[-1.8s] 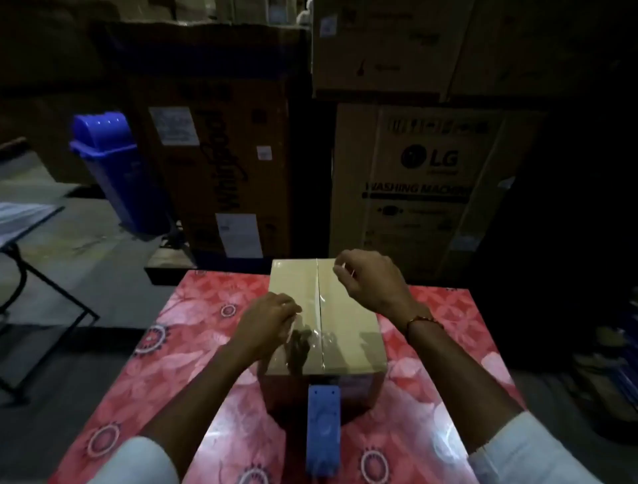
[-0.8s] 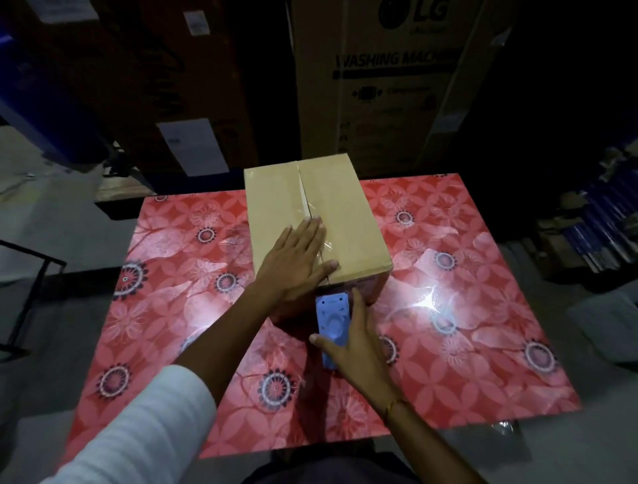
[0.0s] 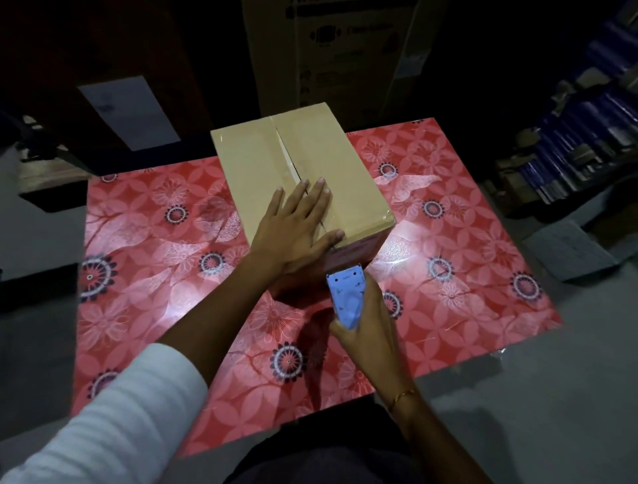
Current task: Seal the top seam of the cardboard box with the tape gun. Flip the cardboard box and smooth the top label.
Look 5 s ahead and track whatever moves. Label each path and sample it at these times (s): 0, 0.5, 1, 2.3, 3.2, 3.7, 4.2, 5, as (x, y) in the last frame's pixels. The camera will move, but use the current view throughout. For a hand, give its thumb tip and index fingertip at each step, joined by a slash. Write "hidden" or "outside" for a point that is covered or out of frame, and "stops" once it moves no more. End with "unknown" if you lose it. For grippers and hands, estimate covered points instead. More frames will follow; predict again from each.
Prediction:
small cardboard box: (302, 196) (302, 196) (302, 196) (302, 196) (302, 196) (308, 199) (321, 191) (323, 192)
blue tape gun with clear tape roll: (349, 306) (348, 315) (353, 314) (454, 291) (447, 287) stops
left hand: (338, 230)/(326, 188) (338, 229)/(325, 188) (316, 273)/(304, 236) (434, 297)/(424, 287) (295, 297)/(301, 292) (270, 230)/(260, 243) (243, 134)/(214, 137) (271, 97)/(263, 138)
right hand: (333, 323)/(357, 272) (332, 327)/(353, 292) (336, 319)/(358, 296) (456, 269)/(450, 275) (391, 231)/(391, 202) (378, 193)/(368, 176) (377, 95)/(373, 99) (344, 134)/(348, 106)

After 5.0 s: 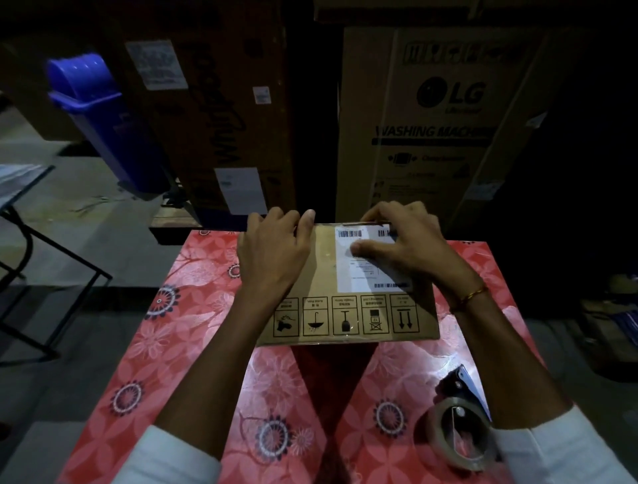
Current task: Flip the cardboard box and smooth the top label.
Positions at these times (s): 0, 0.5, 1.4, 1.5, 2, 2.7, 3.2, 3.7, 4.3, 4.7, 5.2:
left hand: (307, 211)/(299, 235) (306, 207)/(298, 229) (303, 212)/(297, 230) (304, 213)/(298, 231) (303, 214)/(298, 234) (333, 228)/(304, 217) (327, 223)/(307, 224) (333, 221)/(307, 225) (319, 216)/(313, 226) (282, 221)/(257, 206) (281, 247)/(293, 249)
right hand: (354, 245)/(365, 226) (342, 242)/(357, 223) (325, 219)/(346, 230) (318, 234)/(347, 232) (316, 220)/(341, 232) (343, 222)/(340, 217) (339, 224)/(339, 215) (354, 215)/(353, 227) (356, 216)/(356, 227) (388, 211)/(391, 217) (408, 242)/(413, 242)

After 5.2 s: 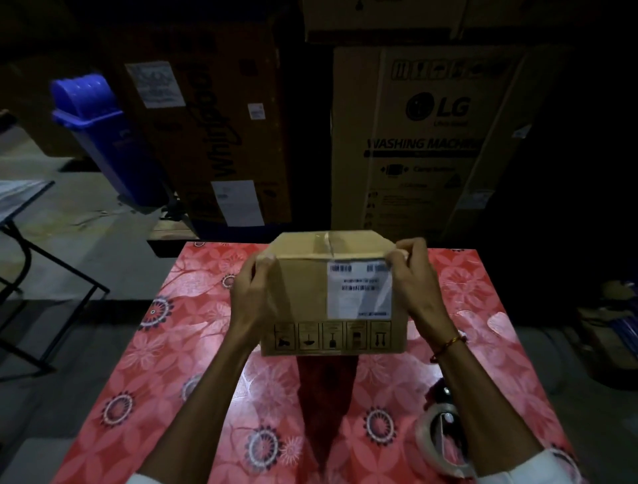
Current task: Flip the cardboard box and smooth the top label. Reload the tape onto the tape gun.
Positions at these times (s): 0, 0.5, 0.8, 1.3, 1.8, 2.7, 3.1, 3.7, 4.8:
small cardboard box: (331, 294) (321, 308) (285, 311) (239, 313) (237, 311) stops
blue tape gun with clear tape roll: (446, 431) (446, 431) (446, 431) (446, 431) (446, 431) (446, 431) (457, 428) (417, 456) (422, 449)
left hand: (267, 255)/(279, 257) (278, 321)/(279, 310) (241, 326)/(241, 321) (215, 325)/(178, 304) (211, 308)/(196, 288) (417, 406)/(415, 395) (439, 391)/(434, 406) (403, 411)/(407, 409) (418, 418)/(408, 403)
right hand: (390, 250)/(395, 249) (363, 318)/(370, 300) (330, 328)/(336, 308) (269, 323)/(287, 302) (254, 303)/(273, 280) (461, 425)/(472, 388) (450, 412)/(450, 397) (423, 448)/(414, 423) (411, 394)/(412, 395)

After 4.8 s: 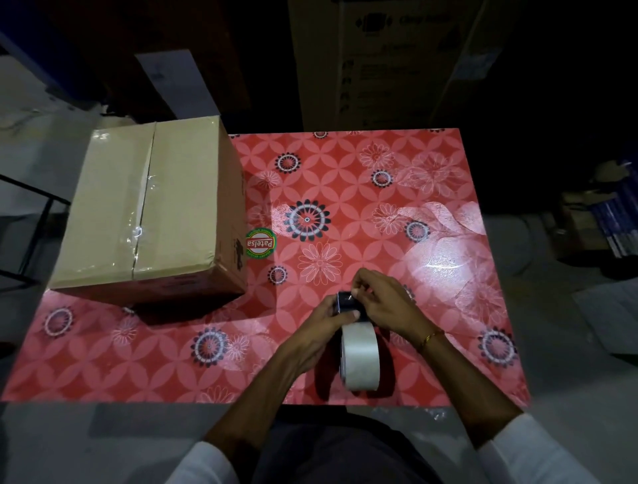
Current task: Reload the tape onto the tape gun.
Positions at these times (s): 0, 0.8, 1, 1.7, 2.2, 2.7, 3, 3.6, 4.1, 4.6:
left hand: (360, 314)/(355, 299) (350, 283)/(350, 286) (357, 288)/(358, 289) (353, 285)/(355, 291) (353, 286)/(355, 292) (350, 290)/(353, 294) (347, 295)/(348, 296) (346, 295)/(348, 297) (351, 285)/(348, 294) (353, 292)/(351, 297)
right hand: (356, 291)/(357, 293) (360, 275)/(363, 277) (366, 276)/(366, 276) (371, 285)/(371, 291) (372, 291)/(369, 295) stops

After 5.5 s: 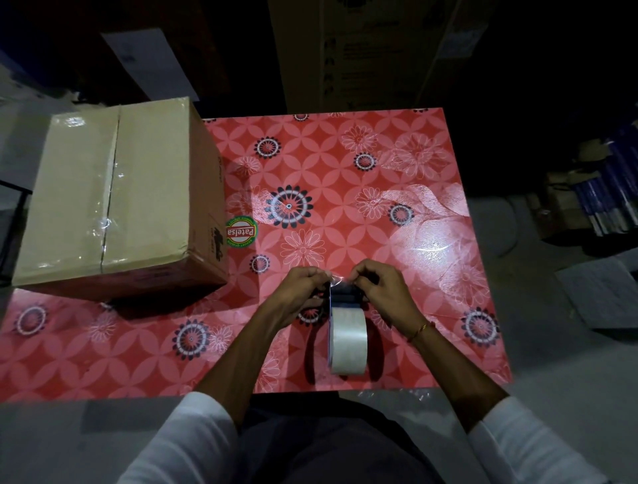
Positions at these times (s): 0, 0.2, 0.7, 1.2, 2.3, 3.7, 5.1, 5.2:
blue tape gun with clear tape roll: (347, 328) (348, 329) (348, 329) (345, 330) (346, 331) (343, 331) (364, 279) (367, 274)
left hand: (332, 273)/(333, 281) (339, 280)/(335, 285) (341, 280)/(337, 284) (341, 279)/(338, 284) (338, 285)/(340, 287) (342, 278)/(343, 283) (337, 241)/(338, 248) (347, 243)/(345, 241)
right hand: (360, 280)/(352, 282) (359, 279)/(351, 282) (365, 273)/(367, 262) (341, 276)/(343, 281) (350, 278)/(349, 286) (364, 283)/(356, 271) (364, 247)/(357, 261) (367, 244)/(361, 256)

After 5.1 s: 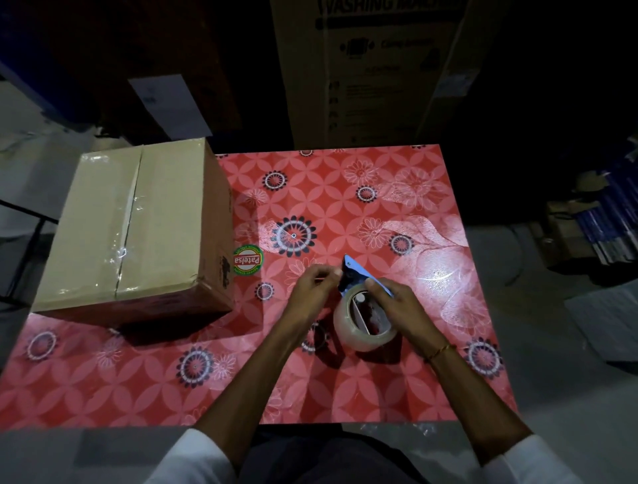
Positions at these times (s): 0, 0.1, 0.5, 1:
blue tape gun with clear tape roll: (365, 307) (368, 303) (378, 285) (380, 282)
left hand: (339, 270)/(340, 277) (348, 272)/(347, 270) (356, 270)/(350, 251) (359, 267)/(350, 250)
right hand: (365, 277)/(358, 290) (368, 274)/(362, 285) (374, 261)/(369, 262) (373, 259)/(372, 265)

